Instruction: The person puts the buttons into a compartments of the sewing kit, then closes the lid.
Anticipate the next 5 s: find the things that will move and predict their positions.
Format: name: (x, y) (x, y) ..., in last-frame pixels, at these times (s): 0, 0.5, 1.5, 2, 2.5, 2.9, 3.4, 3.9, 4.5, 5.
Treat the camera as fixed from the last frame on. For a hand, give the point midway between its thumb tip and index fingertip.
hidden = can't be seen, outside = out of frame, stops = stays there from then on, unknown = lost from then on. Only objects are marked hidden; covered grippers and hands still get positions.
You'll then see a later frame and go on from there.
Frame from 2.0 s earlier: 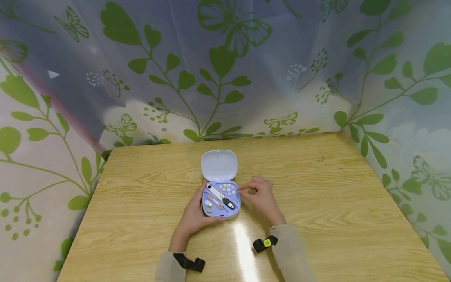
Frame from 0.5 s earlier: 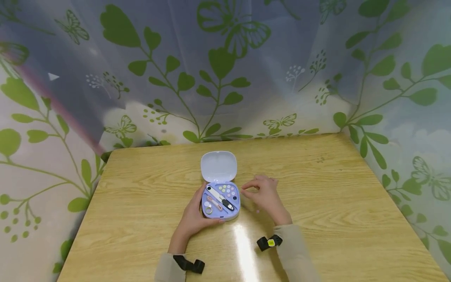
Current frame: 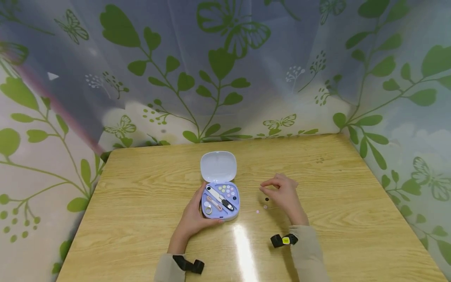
black button: (267, 199) (267, 199) (267, 198) (266, 197) (259, 194) (247, 194) (237, 200) stops
right hand: (258, 185) (265, 194) (264, 197) (264, 195) (258, 192) (248, 192) (236, 197) (235, 198) (235, 197) (247, 193)

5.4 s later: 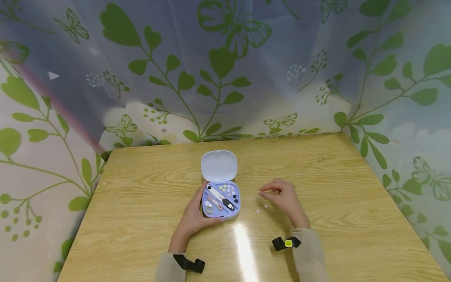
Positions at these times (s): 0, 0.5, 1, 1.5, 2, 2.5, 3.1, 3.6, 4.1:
white button: (266, 206) (266, 206) (266, 206) (266, 205) (265, 203) (262, 196) (246, 190) (233, 194) (231, 196)
right hand: (258, 190) (264, 200) (264, 203) (264, 202) (263, 200) (260, 195) (245, 189) (233, 193) (231, 195)

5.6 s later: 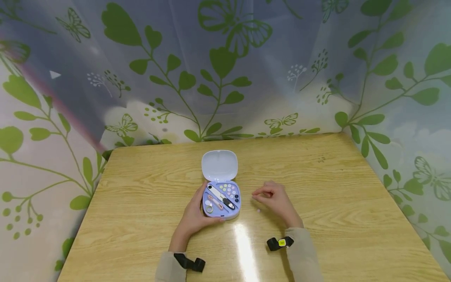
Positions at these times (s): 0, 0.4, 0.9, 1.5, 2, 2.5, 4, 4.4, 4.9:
pink button: (259, 210) (259, 210) (258, 209) (258, 209) (257, 207) (253, 199) (231, 189) stops
right hand: (252, 193) (257, 203) (256, 207) (256, 206) (256, 205) (252, 198) (230, 188) stops

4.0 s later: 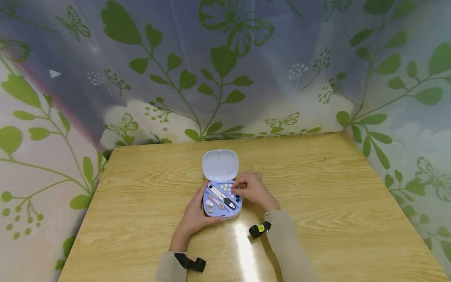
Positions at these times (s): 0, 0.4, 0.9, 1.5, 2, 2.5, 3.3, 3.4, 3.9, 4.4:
lavender sewing kit lid: (221, 165) (221, 165) (221, 165) (221, 165) (221, 165) (221, 165) (220, 166) (220, 168) (220, 175) (221, 190)
right hand: (231, 188) (231, 188) (230, 188) (230, 187) (230, 190) (239, 168) (238, 158) (238, 159) (236, 169) (237, 185)

